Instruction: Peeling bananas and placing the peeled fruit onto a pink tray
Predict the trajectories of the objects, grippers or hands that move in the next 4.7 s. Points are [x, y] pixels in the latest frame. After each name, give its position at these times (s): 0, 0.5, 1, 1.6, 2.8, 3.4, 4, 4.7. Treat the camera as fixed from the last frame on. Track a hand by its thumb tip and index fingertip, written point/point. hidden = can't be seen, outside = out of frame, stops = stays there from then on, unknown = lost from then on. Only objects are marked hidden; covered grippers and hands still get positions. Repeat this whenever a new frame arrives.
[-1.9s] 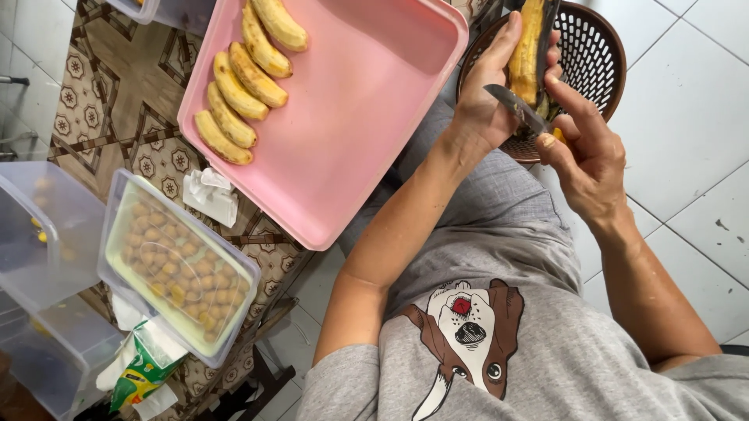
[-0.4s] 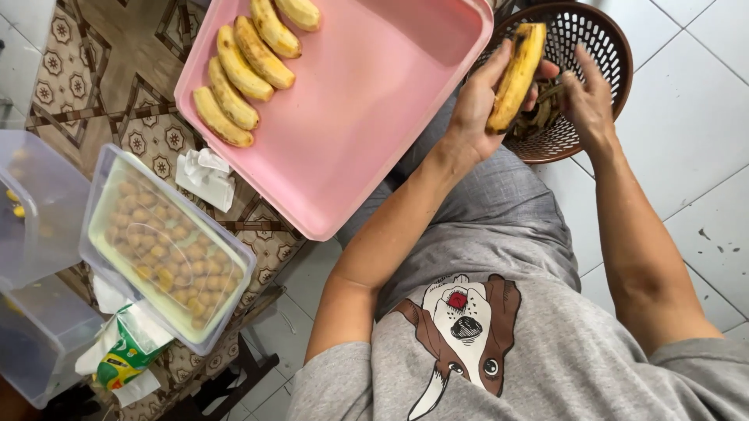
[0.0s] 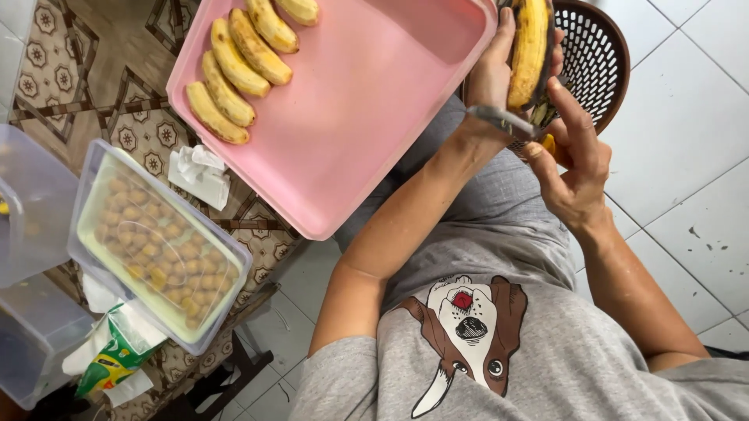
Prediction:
yellow-handled knife: [517, 126] [555, 81] [727, 18] [605, 41] [550, 88] [573, 57] [545, 91] [584, 30]
deep-yellow ripe banana: [530, 51] [533, 60] [528, 100] [524, 97] [540, 90] [547, 98] [534, 92] [532, 94]
left hand: [505, 15]/[547, 11] [514, 24]/[556, 12] [525, 62]/[566, 63] [521, 63]/[548, 57] [532, 83]/[549, 46] [543, 83]/[557, 53] [527, 78]/[549, 59] [523, 76]/[550, 64]
right hand: [531, 139]/[558, 82] [568, 119]/[572, 79] [719, 38]/outside [609, 70]/[609, 45] [559, 108]/[586, 43] [584, 92]/[590, 51] [559, 113]/[582, 43] [597, 84]/[603, 42]

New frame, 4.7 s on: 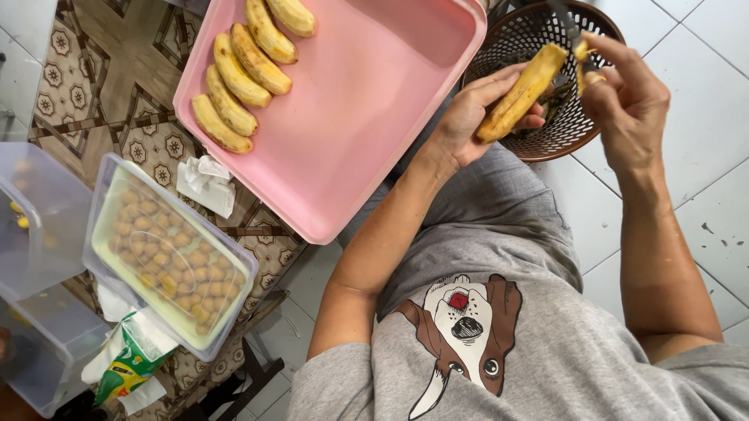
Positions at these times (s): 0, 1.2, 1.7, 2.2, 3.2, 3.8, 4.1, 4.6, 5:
yellow-handled knife: [570, 28] [524, 111] [542, 89] [535, 85] [559, 70] [604, 24] [619, 6] [637, 44] [562, 80]
deep-yellow ripe banana: [522, 94] [529, 46] [538, 53] [540, 51] [553, 65] [562, 90] [551, 72] [552, 60] [546, 47]
left hand: [512, 76]/[539, 63] [507, 25]/outside [518, 30]/outside [520, 29]/outside [543, 42]/[564, 9] [564, 69]/[588, 33] [548, 51]/[569, 16] [543, 35]/[556, 4] [527, 21]/outside
right hand: [586, 82]/[589, 39] [542, 132]/[555, 79] [554, 114]/[573, 65] [553, 119]/[572, 62] [576, 98]/[595, 41] [611, 67]/[621, 17] [625, 58]/[625, 18] [611, 76]/[593, 55] [567, 109]/[615, 47]

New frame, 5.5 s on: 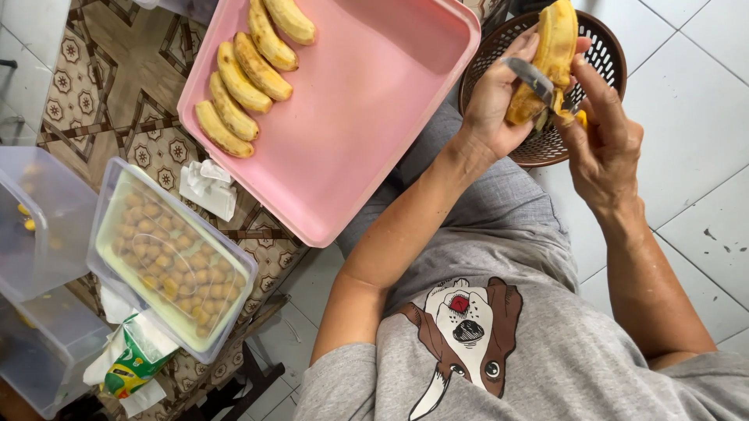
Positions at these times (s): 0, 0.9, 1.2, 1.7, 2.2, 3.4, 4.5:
yellow-handled knife: [545, 91] [609, 58] [589, 134] [590, 92] [570, 105] [574, 83] [569, 72]
deep-yellow ripe banana: [549, 61] [560, 79] [568, 88] [548, 92] [523, 124] outside outside
left hand: [534, 41]/[563, 18] [552, 58]/[573, 37] [562, 63]/[585, 48] [546, 59]/[567, 50] [525, 101]/[540, 91] outside unknown
right hand: [557, 113]/[579, 63] [607, 81]/[632, 29] [591, 95]/[588, 79] [593, 94]/[590, 45] [569, 102]/[557, 68] [572, 83]/[577, 84] [561, 79]/[572, 77]

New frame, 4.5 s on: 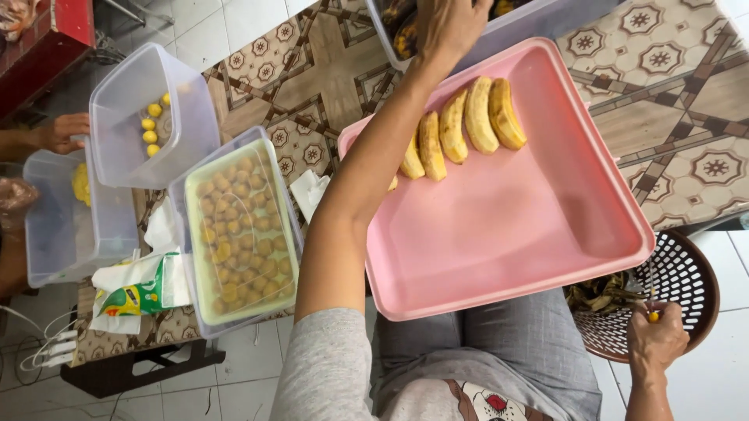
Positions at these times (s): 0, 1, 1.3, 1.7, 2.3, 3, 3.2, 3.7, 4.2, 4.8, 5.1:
yellow-handled knife: [652, 304] [667, 318] [703, 321] outside outside outside [711, 323] [736, 320] [707, 319] [719, 312] [724, 323]
dark-skinned ripe banana: hidden [509, 34] [653, 193] [747, 291] [733, 292] [730, 280] [712, 271] [705, 273] [710, 268] [701, 263] [711, 275]
right hand: [642, 304]/[652, 309] [649, 311]/[657, 314] [691, 330]/[716, 318] outside outside [739, 349]/outside [702, 347]/outside [720, 347]/outside [699, 346]/outside [708, 334]/outside [721, 354]/outside

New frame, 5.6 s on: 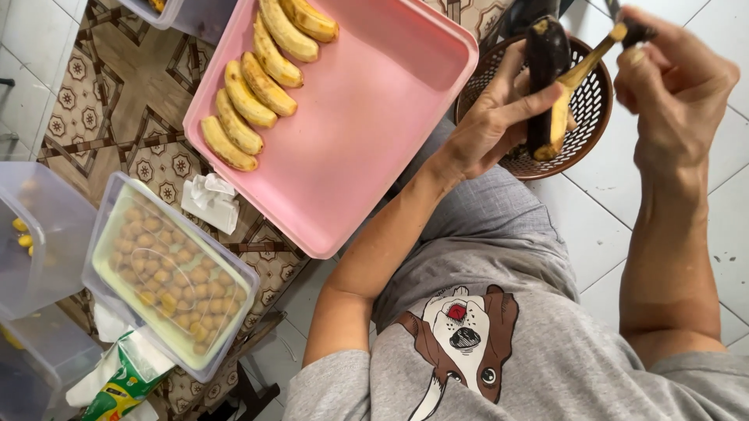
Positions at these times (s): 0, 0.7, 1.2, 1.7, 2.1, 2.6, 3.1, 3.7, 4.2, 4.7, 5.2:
yellow-handled knife: [616, 16] [584, 36] [564, 48] [520, 104] [518, 96] [515, 92] [521, 86] [528, 66] [541, 58] [589, 40] [599, 61]
dark-skinned ripe banana: [548, 89] [517, 116] [514, 89] [499, 45] [495, 49] [486, 43] [486, 43] [486, 50] [497, 45] [535, 51] [536, 70]
left hand: [551, 95]/[554, 37] [522, 121]/[526, 82] [506, 88]/[512, 57] [487, 50]/[485, 27] [481, 53]/[496, 40] [473, 51]/[463, 39] [477, 58]/[457, 38] [479, 66]/[461, 39] [490, 59]/[483, 40] [521, 62]/[526, 37] [541, 78]/[514, 17]
right hand: [623, 55]/[627, 16] [593, 47]/[583, 30] [574, 63]/[580, 41] [534, 127]/[555, 63] [531, 122]/[544, 76] [526, 119]/[549, 49] [529, 115]/[555, 51] [536, 107]/[549, 56] [546, 104]/[558, 55] [600, 93]/[595, 42] [608, 94]/[608, 46]

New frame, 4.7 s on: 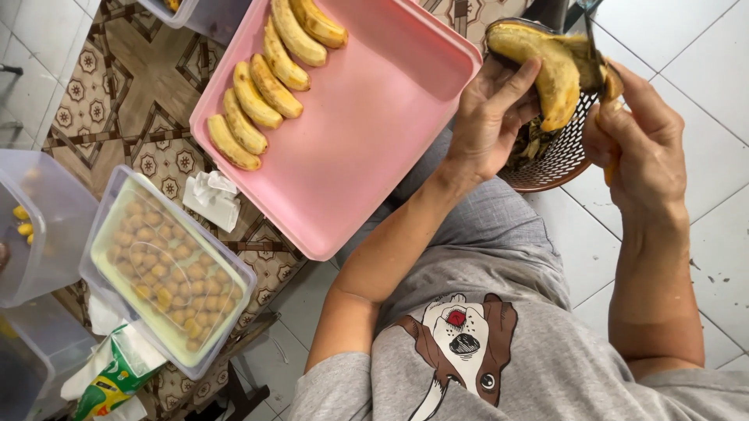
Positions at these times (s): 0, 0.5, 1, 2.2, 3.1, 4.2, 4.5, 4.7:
yellow-handled knife: [596, 58] [604, 79] [661, 32] [542, 117] [536, 90] [585, 61] [551, 107] [535, 109]
dark-skinned ripe banana: [544, 66] [544, 84] [547, 134] [482, 87] [493, 101] [466, 101] outside outside
left hand: [531, 75]/[536, 52] [548, 91]/[523, 33] [564, 146]/[564, 80] [487, 50]/[512, 26] [484, 58]/[513, 28] [448, 65]/[468, 38] outside outside
right hand: [605, 109]/[601, 61] [612, 110]/[613, 65] [656, 54]/[663, 13] [555, 140]/[562, 81] [553, 128]/[549, 91] [595, 75]/[586, 68] [553, 93]/[550, 91] [546, 103]/[542, 107]

